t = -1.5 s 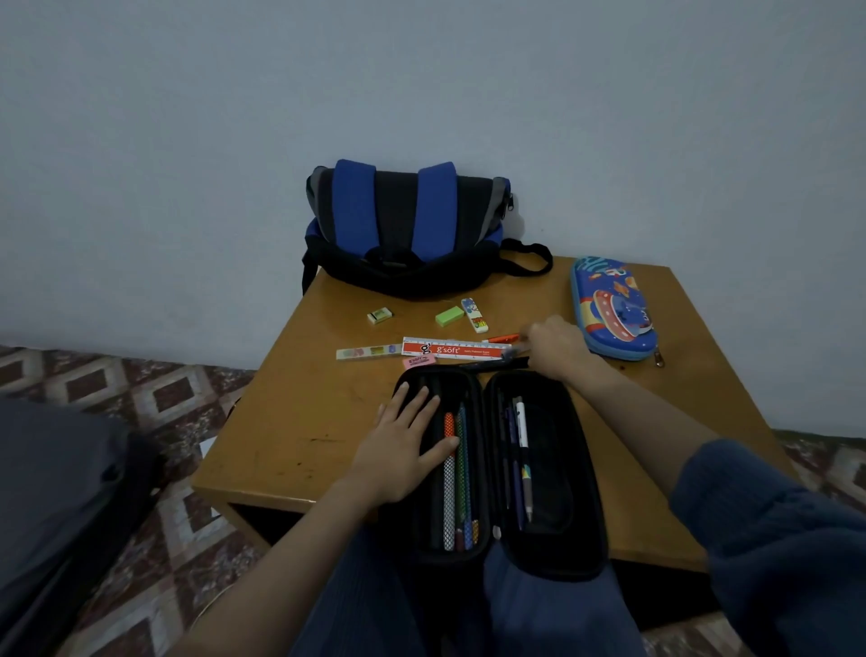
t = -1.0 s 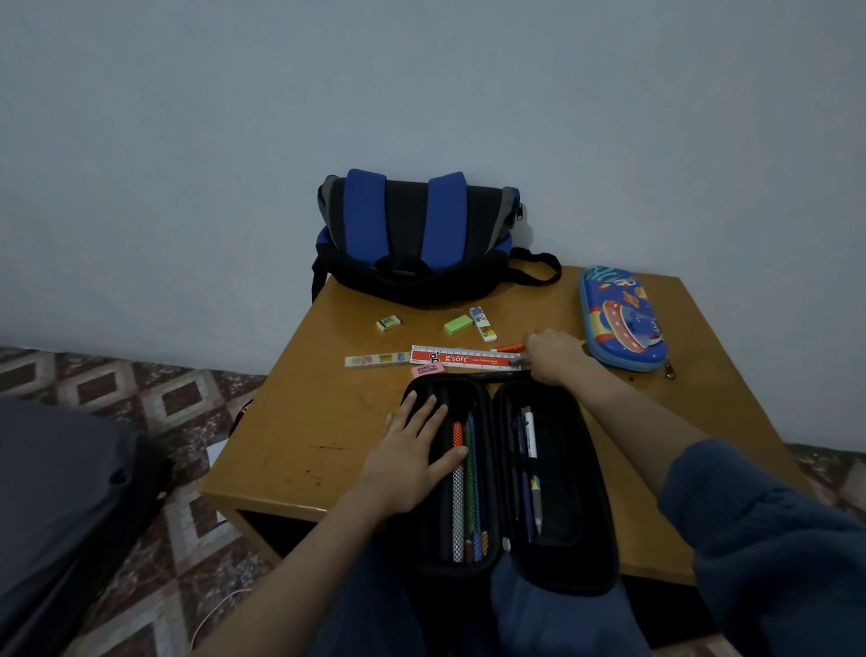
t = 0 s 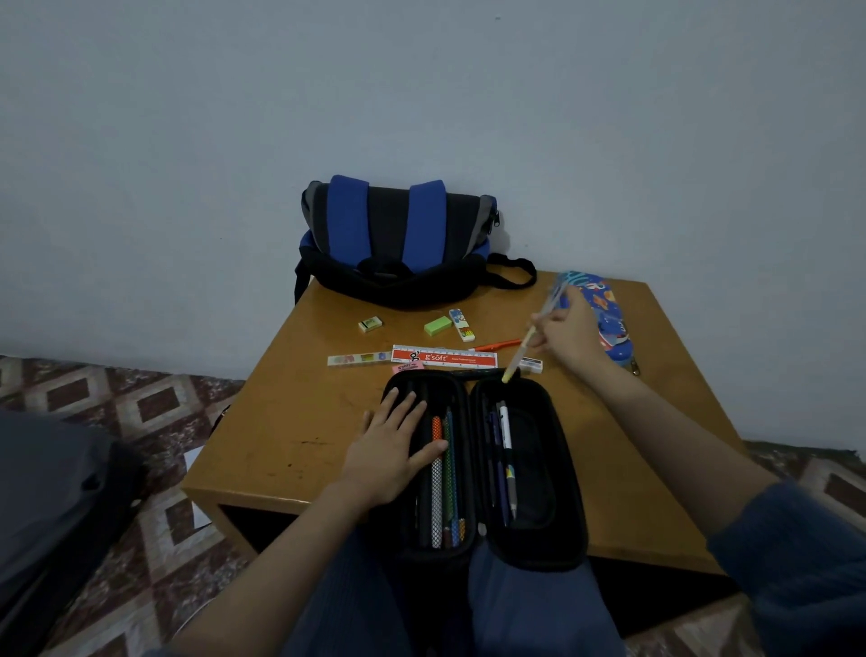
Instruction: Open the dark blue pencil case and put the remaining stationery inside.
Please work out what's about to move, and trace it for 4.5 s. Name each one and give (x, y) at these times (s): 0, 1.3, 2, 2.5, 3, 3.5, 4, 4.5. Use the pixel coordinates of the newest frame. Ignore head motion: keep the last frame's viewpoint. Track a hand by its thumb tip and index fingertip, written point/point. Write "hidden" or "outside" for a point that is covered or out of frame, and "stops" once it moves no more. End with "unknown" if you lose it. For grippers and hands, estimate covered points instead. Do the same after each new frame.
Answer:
gray pen with yellow tip: (532, 332) (542, 381) (523, 405) (516, 426) (523, 466) stops
left hand: (445, 444)/(424, 394) (505, 469)/(497, 412) (506, 468)/(491, 405) (506, 468)/(491, 406) (506, 468)/(492, 405) (501, 458)/(487, 401) (477, 443)/(470, 395) (478, 446)/(472, 396)
right hand: (534, 313)/(547, 287) (541, 347)/(549, 327) (519, 371)/(518, 351) (512, 397)/(503, 368) (513, 429)/(503, 402) (513, 398)/(513, 380) (508, 354)/(512, 348) (499, 356)/(502, 345)

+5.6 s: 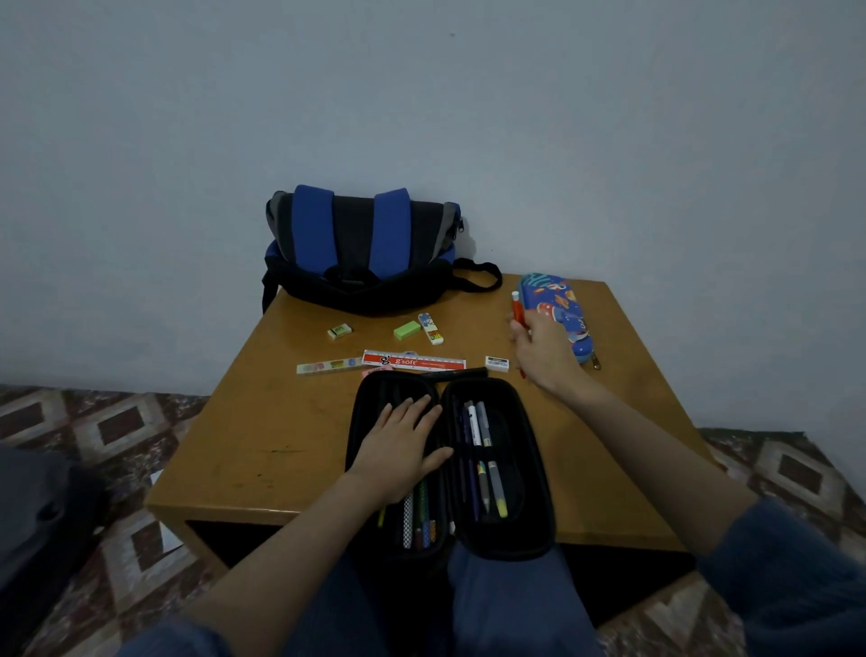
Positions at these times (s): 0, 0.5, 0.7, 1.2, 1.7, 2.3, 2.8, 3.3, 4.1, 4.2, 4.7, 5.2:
dark pencil case: (451, 465) (451, 465) (451, 465) (451, 465) (451, 465) (451, 465) (449, 468) (505, 465) stops
orange pen: (518, 332) (513, 385) (509, 386) (500, 410) (506, 451) (510, 456) (529, 450) stops
red and white ruler: (414, 362) (414, 362) (414, 362) (414, 362) (414, 362) (414, 362) (414, 362) (414, 362) (413, 362) (412, 362) (410, 354) (457, 354)
left hand: (451, 442)/(440, 397) (474, 463)/(466, 412) (473, 464)/(466, 412) (475, 464)/(467, 412) (476, 464)/(467, 412) (485, 472)/(468, 417) (365, 414)/(357, 378) (415, 415)/(403, 377) (317, 412)/(293, 387) stops
right hand: (512, 316)/(508, 322) (502, 360)/(506, 320) (499, 361)/(501, 324) (493, 391)/(491, 367) (498, 412)/(491, 388) (502, 403)/(500, 395) (519, 412)/(522, 416) (556, 401)/(562, 400) (436, 356)/(437, 351) (424, 354)/(424, 352) (410, 353)/(407, 349) (390, 356)/(388, 344)

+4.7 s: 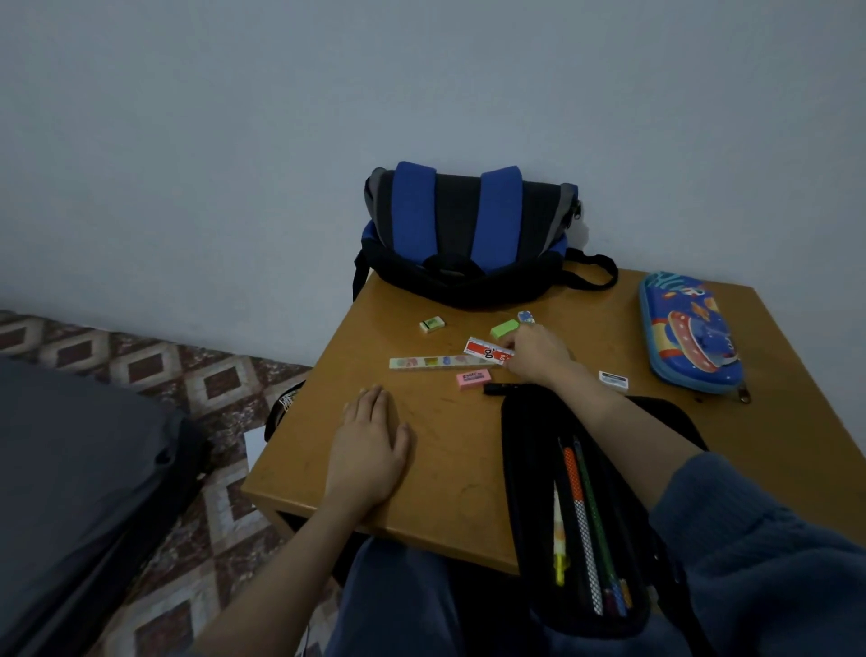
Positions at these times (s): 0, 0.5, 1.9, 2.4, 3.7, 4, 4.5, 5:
translucent patterned ruler: (441, 362) (445, 359) (472, 337) (543, 371) (548, 478) (548, 484) (534, 507) (530, 506)
red and white ruler: (506, 356) (562, 364) (524, 339) stops
left hand: (406, 412)/(383, 378) (407, 411)/(384, 378) (406, 412)/(383, 379) (489, 436)/(482, 429) (530, 485)/(530, 499) (532, 484)/(530, 499) (522, 471)/(526, 488) (465, 432)/(463, 410)
right hand: (506, 356)/(502, 350) (485, 358)/(482, 343) (511, 327)/(498, 317) (573, 313)/(570, 317) (553, 426)/(558, 432) (552, 433)/(560, 437) (545, 480)/(545, 463) (554, 431)/(562, 424)

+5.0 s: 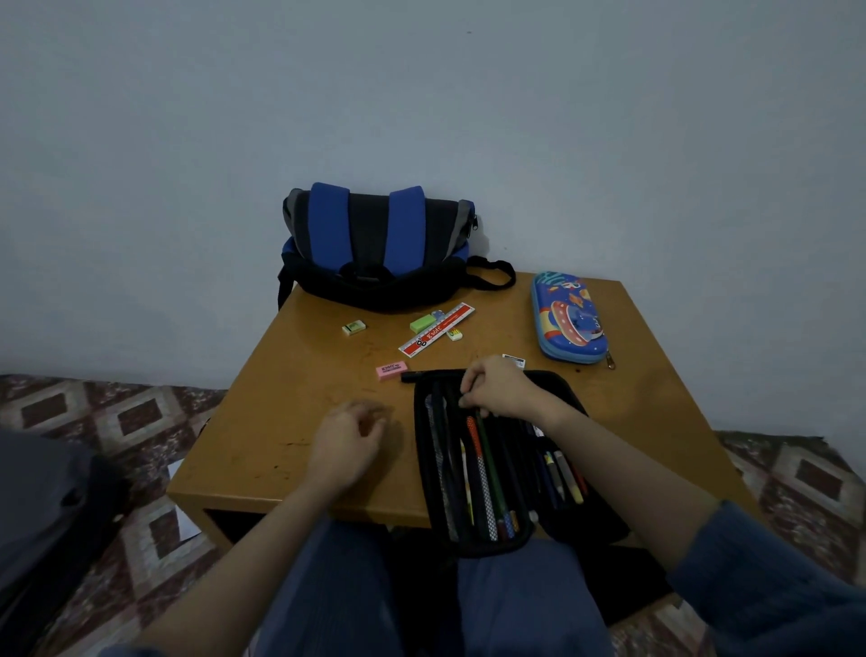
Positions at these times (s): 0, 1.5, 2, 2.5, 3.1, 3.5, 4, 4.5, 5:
red and white ruler: (437, 331) (435, 339) (425, 325) (462, 332) (472, 377) (452, 443) (452, 457) (453, 462) (454, 466)
left hand: (384, 413)/(383, 396) (377, 414)/(359, 380) (375, 416)/(358, 381) (374, 421)/(372, 403) (445, 433)/(432, 448) (433, 430)/(434, 444) stops
right hand: (459, 403)/(463, 395) (443, 339)/(425, 314) (435, 322)/(430, 321) (471, 322)/(466, 321) (483, 371)/(488, 366) (459, 430)/(457, 427) (457, 462)/(460, 424) (442, 468)/(437, 402) (446, 475)/(439, 405)

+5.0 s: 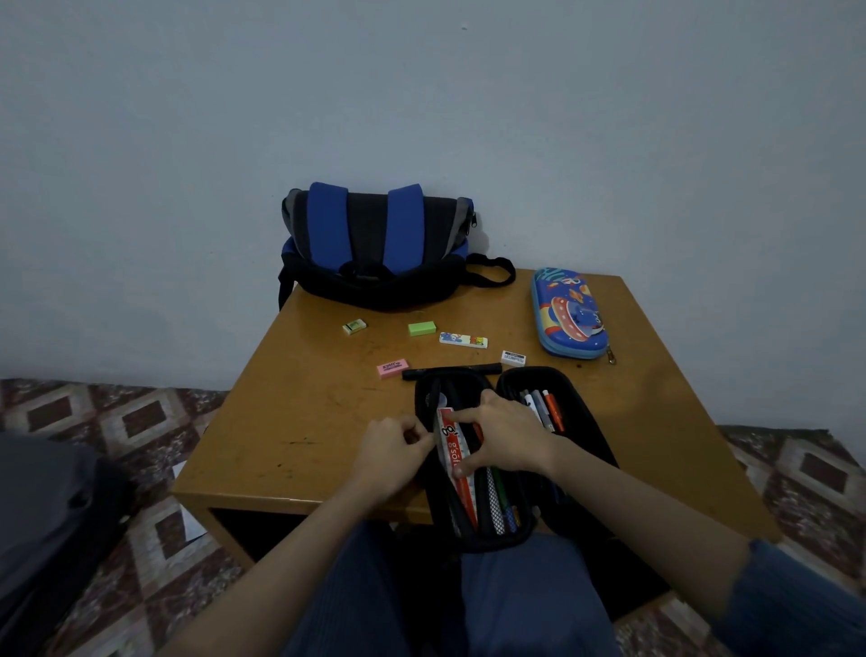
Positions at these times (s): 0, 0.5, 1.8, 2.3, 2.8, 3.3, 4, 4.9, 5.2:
black marker: (452, 371) (452, 371) (464, 347) (491, 338) (488, 379) (464, 392) (445, 445) (443, 462) (443, 462)
left hand: (433, 427)/(433, 443) (431, 421)/(430, 437) (384, 422)/(368, 388) (385, 422)/(370, 391) (440, 409)/(432, 432) (432, 420)/(434, 431) (432, 416)/(435, 426) (393, 416)/(387, 384) (393, 415)/(383, 380)
right hand: (448, 471)/(441, 402) (455, 469)/(446, 405) (481, 340)/(480, 341) (515, 302)/(504, 304) (500, 337)/(513, 325) (469, 350)/(484, 339) (446, 412)/(441, 410) (437, 397)/(431, 395) (474, 346)/(473, 347)

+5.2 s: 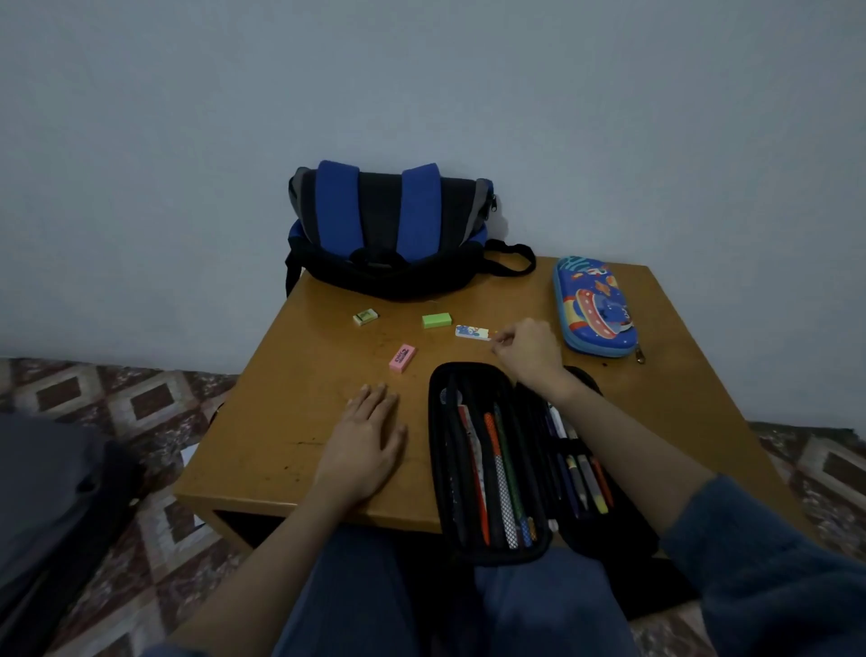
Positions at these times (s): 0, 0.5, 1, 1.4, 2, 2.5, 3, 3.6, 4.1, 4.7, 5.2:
long cartoon-printed eraser: (479, 333) (477, 334) (487, 331) (493, 351) (481, 399) (483, 399) (473, 466) (479, 498) stops
small white eraser: (537, 357) (537, 357) (537, 357) (537, 357) (537, 357) (537, 357) (537, 357) (537, 357) (535, 354) (533, 352) (530, 340)
left hand: (407, 416)/(396, 378) (408, 416)/(395, 379) (410, 417)/(396, 380) (417, 406)/(407, 400) (477, 439)/(446, 446) (485, 453)/(446, 443) (445, 440)/(442, 456) (454, 429)/(440, 442) (451, 440)/(430, 404) (447, 443)/(432, 405) (444, 439)/(428, 401)
right hand: (494, 342)/(492, 343) (495, 337)/(501, 329) (501, 330)/(501, 325) (509, 338)/(517, 332) (494, 376)/(491, 371) (497, 378)/(496, 373) (468, 434)/(463, 427) (463, 452)/(463, 446) (547, 352)/(549, 362) (542, 355)/(552, 350) (537, 340)/(541, 331)

